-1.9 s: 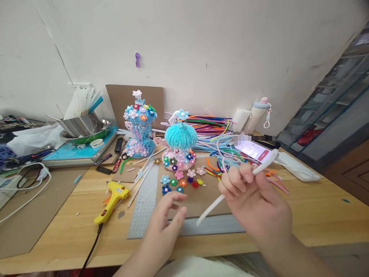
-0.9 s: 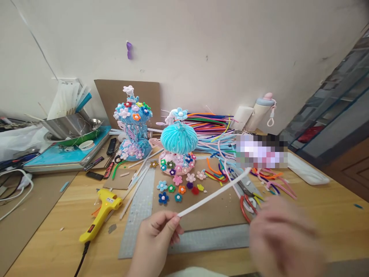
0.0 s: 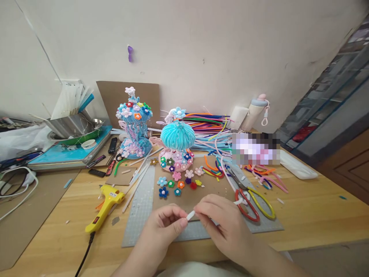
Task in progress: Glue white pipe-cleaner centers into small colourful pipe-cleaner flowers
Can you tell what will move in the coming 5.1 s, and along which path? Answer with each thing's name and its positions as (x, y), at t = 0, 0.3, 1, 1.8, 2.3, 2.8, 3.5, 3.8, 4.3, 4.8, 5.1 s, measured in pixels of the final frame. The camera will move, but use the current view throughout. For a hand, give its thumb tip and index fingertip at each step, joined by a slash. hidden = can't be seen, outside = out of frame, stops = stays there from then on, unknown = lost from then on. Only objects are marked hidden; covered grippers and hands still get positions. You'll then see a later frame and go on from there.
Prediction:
left hand: (191, 219)/(188, 220) (189, 210)/(185, 213) (190, 212)/(187, 214) (190, 211)/(185, 216) (191, 211)/(188, 210) (190, 209)/(187, 210) (199, 217)/(194, 222) (193, 207)/(188, 211) (189, 209)/(189, 212) (191, 207)/(189, 211) (195, 213)/(196, 218)
right hand: (201, 214)/(194, 216) (199, 214)/(196, 218) (201, 211)/(198, 215) (200, 214)/(198, 219) (202, 212)/(199, 217) (202, 213)/(200, 218) (201, 209)/(197, 211) (197, 216)/(197, 224) (197, 225)/(192, 228) (198, 213)/(198, 223) (200, 216)/(198, 224)

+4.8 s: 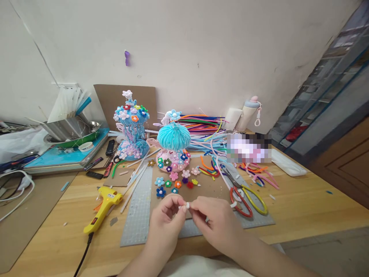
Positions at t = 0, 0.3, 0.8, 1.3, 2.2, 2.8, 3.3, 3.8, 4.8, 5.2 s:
white pipe cleaner: (188, 206) (189, 212) (187, 204) (187, 206) (186, 205) (189, 214) (188, 218) (184, 235) (165, 220) (184, 211)
left hand: (186, 205)/(185, 208) (190, 210)/(191, 215) (189, 201)/(185, 204) (189, 206)/(184, 209) (184, 203)/(183, 208) (187, 213)/(185, 217) (185, 217)/(185, 223) (180, 232)/(181, 239) (177, 247)/(181, 259) (183, 210)/(184, 215)
right hand: (194, 211)/(193, 220) (195, 212)/(193, 221) (194, 212)/(195, 223) (195, 209)/(191, 215) (193, 212)/(192, 221) (190, 209)/(189, 216) (195, 227)/(195, 237) (191, 248)/(189, 245) (191, 258)/(200, 265) (187, 207)/(191, 215)

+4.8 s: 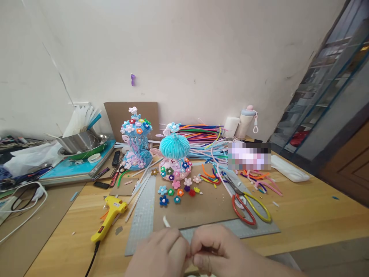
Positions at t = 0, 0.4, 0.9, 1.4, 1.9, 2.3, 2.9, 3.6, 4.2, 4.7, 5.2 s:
white pipe cleaner: (168, 224) (185, 215) (172, 241) (147, 202) (167, 202) (173, 233) outside (226, 213) (237, 210) (225, 189) (229, 173)
scissors with red and yellow handles: (242, 196) (242, 196) (242, 196) (242, 196) (242, 196) (242, 196) (242, 196) (242, 196) (242, 196) (241, 195) (268, 189)
left hand: (180, 250)/(184, 262) (184, 214)/(186, 219) (183, 211)/(182, 218) (180, 236)/(180, 237) (177, 241)/(182, 249) (179, 240)/(177, 231) (183, 235)/(181, 258) (195, 212)/(196, 215) (209, 215)/(205, 216) (207, 203)/(205, 207) (214, 190)/(211, 193)
right hand: (192, 258)/(201, 266) (188, 210)/(192, 219) (182, 212)/(187, 218) (184, 218)/(188, 228) (183, 243)/(189, 253) (187, 233)/(185, 245) (193, 251)/(187, 260) (197, 214)/(196, 213) (204, 212)/(204, 216) (239, 202)/(238, 196) (261, 193)/(261, 191)

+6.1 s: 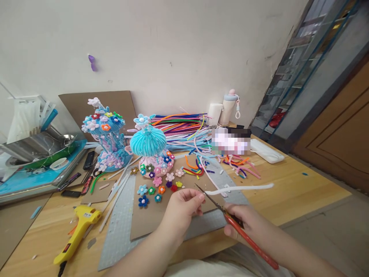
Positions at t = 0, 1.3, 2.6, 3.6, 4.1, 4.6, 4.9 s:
white pipe cleaner: (238, 189) (238, 177) hidden (245, 176) stops
scissors with red and yellow handles: (232, 221) (235, 204) (230, 181) hidden hidden (226, 182) (227, 184)
left hand: (208, 195)/(204, 201) (219, 180)/(216, 187) (132, 236)/(124, 252) (119, 244)/(115, 250) (119, 244)/(119, 248) stops
right hand: (219, 228)/(231, 230) (223, 202)/(235, 214) (229, 182)/(238, 187) unknown

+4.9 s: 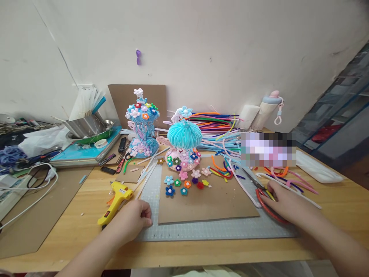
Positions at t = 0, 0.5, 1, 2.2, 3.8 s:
small white pipe-cleaner ball: hidden hidden hidden (177, 196) (188, 197)
left hand: (149, 222)/(148, 223) (147, 223)/(145, 218) (146, 224)/(145, 218) (180, 194)/(177, 195) (187, 195)/(189, 197)
right hand: (259, 192)/(269, 194) (259, 192)/(268, 195) (264, 195)/(267, 192) (188, 196)/(186, 197) (193, 200)/(193, 200)

